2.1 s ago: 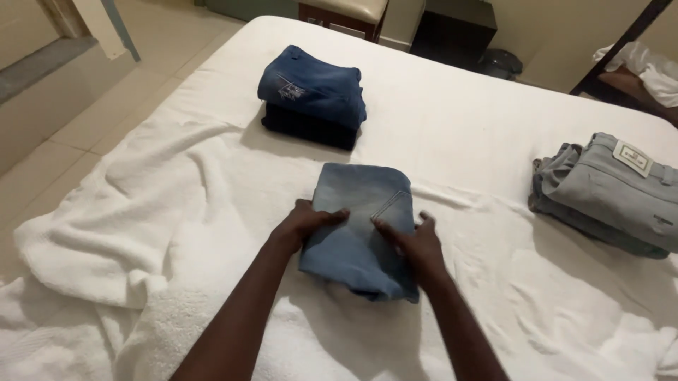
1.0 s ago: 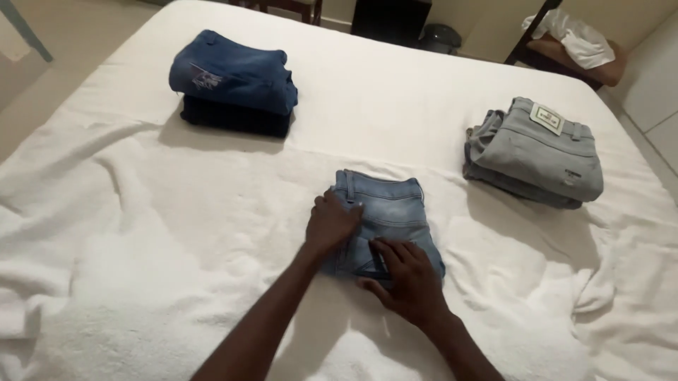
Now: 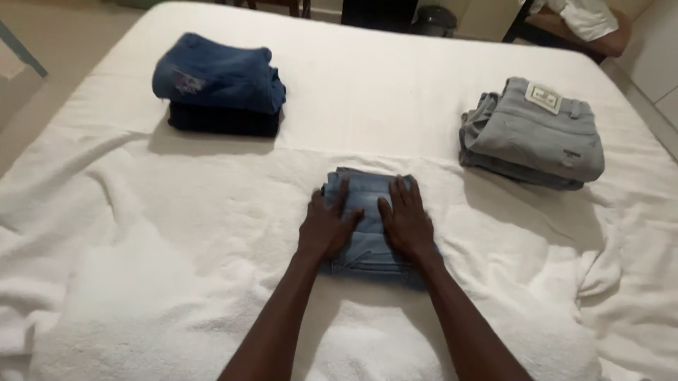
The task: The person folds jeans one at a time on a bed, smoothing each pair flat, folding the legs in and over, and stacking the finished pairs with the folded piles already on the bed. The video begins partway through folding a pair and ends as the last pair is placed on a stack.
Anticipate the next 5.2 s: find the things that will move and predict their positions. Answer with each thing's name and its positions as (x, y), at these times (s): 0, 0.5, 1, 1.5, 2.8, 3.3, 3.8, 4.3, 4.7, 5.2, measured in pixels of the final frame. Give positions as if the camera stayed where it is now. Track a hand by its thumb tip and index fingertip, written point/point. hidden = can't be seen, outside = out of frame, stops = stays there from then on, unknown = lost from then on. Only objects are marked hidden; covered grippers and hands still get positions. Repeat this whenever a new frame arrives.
light blue faded jeans: (369, 224) (379, 229) (538, 132) (545, 123) (537, 121) stops
blue jeans with embroidered pocket: (219, 74) (219, 74) (219, 74) (219, 74) (229, 59) (377, 188) (366, 206) (373, 199) (329, 198) (295, 224)
left hand: (363, 212)/(340, 177) (357, 208)/(330, 217) (513, 98)/(478, 109) (514, 113)/(514, 94) (257, 80)/(201, 88) (333, 187)/(325, 186) (416, 197)/(349, 180) (371, 198)/(346, 180) (230, 159)/(228, 161) (146, 197)/(130, 201)
right hand: (380, 204)/(393, 183) (410, 226)/(422, 235) (574, 136)/(566, 144) (569, 120)/(594, 102) (385, 208)/(379, 209) (444, 200)/(400, 202) (413, 208)/(396, 211) (414, 194)/(390, 202) (452, 187)/(435, 190) (463, 225)/(478, 217)

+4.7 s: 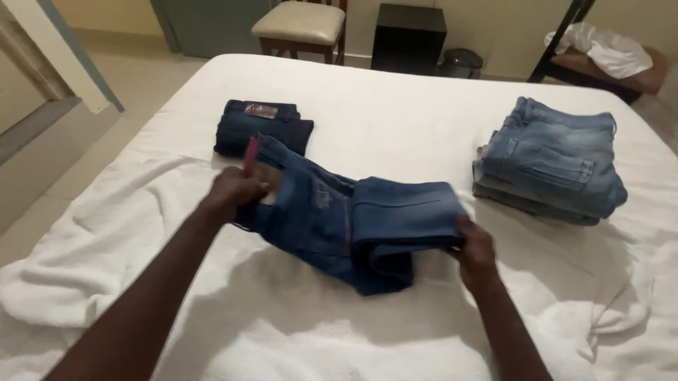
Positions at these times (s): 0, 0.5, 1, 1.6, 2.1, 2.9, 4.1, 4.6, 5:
blue jeans with embroidered pocket: (344, 220) (316, 243) (314, 235) (314, 235) (314, 235) (314, 235) (302, 235) (303, 238) (304, 243)
left hand: (264, 184)/(262, 186) (195, 215)/(182, 218) (222, 188)/(205, 175) (366, 240)/(361, 214) (347, 227)/(330, 209) (343, 223)/(329, 215) (351, 222)/(345, 218) (345, 222)/(347, 221) (352, 230)/(334, 213)
right hand: (465, 215)/(449, 218) (481, 253)/(497, 246) (349, 238)/(365, 219) (404, 243)/(412, 218) (409, 239)/(427, 219) (349, 246)/(371, 230) (368, 230)/(379, 229) (348, 246)/(356, 224) (365, 256)/(370, 235)

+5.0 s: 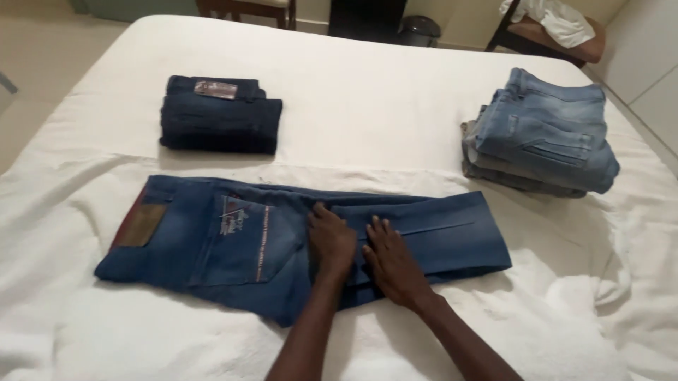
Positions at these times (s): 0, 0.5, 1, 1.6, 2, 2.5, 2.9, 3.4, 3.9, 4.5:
blue jeans with embroidered pocket: (302, 246) (302, 246) (308, 248) (344, 242) (347, 245) (356, 244) (307, 243) (298, 230) (316, 231) (316, 231)
left hand: (347, 222)/(324, 204) (361, 222)/(343, 199) (357, 224)/(350, 196) (416, 238)/(379, 211) (399, 215)/(368, 202) (232, 215)/(197, 224) unknown
right hand: (368, 252)/(369, 227) (436, 226)/(440, 201) (470, 223)/(489, 222) (517, 230)/(532, 222) (400, 271)/(412, 214) (423, 235)/(419, 209) (578, 149)/(576, 138) (519, 222)/(527, 208) (447, 226)/(446, 198) (525, 218)/(535, 199)

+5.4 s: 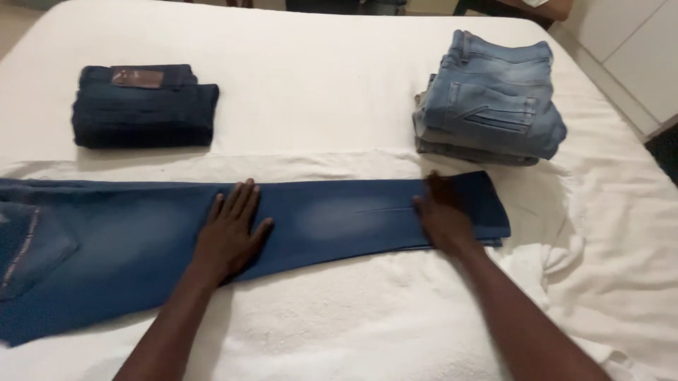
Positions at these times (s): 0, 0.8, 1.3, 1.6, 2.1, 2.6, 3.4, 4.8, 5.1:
blue jeans with embroidered pocket: (196, 238) (196, 238) (221, 234) (258, 231) (277, 231) stops
left hand: (269, 222)/(254, 187) (372, 232)/(366, 200) (372, 229)/(364, 199) (358, 233)/(346, 200) (302, 230)/(289, 195) (191, 227)/(195, 198) (82, 218)/(58, 188) (449, 227)/(443, 198) (495, 225)/(489, 199)
right hand: (417, 200)/(431, 176) (412, 207)/(419, 180) (471, 203)/(486, 212) (533, 198)/(517, 184) (325, 217)/(337, 186) (188, 231)/(202, 197) (84, 240)/(91, 199) (450, 218)/(449, 189) (500, 211)/(500, 184)

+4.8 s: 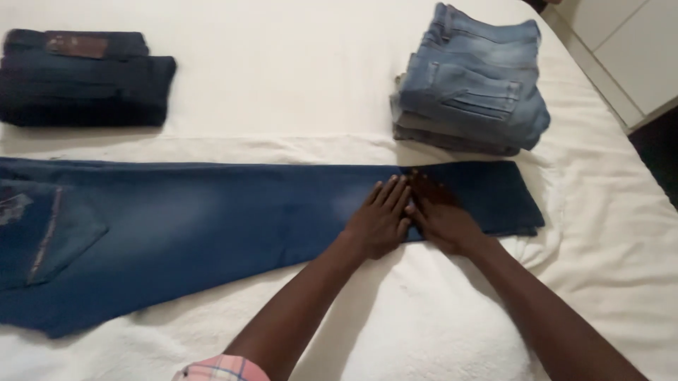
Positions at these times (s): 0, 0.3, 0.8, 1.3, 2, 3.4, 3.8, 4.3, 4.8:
blue jeans with embroidered pocket: (217, 224) (217, 224) (217, 224) (171, 228) (151, 226) (142, 230) (142, 230) (142, 230) (147, 233)
left hand: (408, 220)/(405, 188) (456, 218)/(453, 191) (439, 219)/(441, 189) (369, 167)/(384, 182) (299, 196)/(283, 185) (300, 185)/(277, 169) (321, 197)/(316, 169) (316, 201)/(302, 165) (330, 211)/(318, 174)
right hand: (410, 211)/(411, 180) (462, 204)/(465, 175) (500, 196)/(538, 186) (386, 199)/(389, 178) (366, 235)/(357, 185) (295, 253)/(287, 226) (320, 196)/(327, 167) (371, 191)/(383, 164) (370, 186)/(409, 170)

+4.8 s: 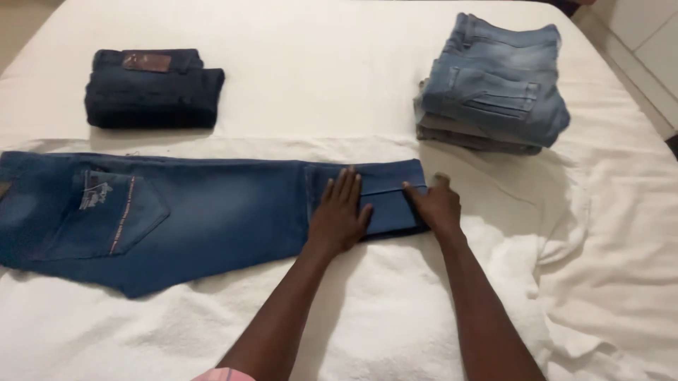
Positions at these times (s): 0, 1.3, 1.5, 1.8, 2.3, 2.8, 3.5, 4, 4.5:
blue jeans with embroidered pocket: (212, 217) (257, 230) (240, 220) (211, 204) (203, 201) (174, 195) stops
left hand: (366, 206)/(356, 173) (379, 149)/(387, 167) (334, 157)/(331, 171) (265, 174)/(261, 178) (255, 190)/(242, 193) (281, 201)/(276, 169) (260, 208)/(237, 176) (278, 211)/(274, 181) (278, 214)/(265, 181)
right hand: (404, 185)/(440, 171) (380, 186)/(390, 166) (349, 196)/(349, 170) (334, 220)/(318, 185) (314, 235)/(300, 189) (281, 202)/(283, 172) (332, 201)/(351, 173) (277, 200)/(283, 168) (310, 188)/(324, 158)

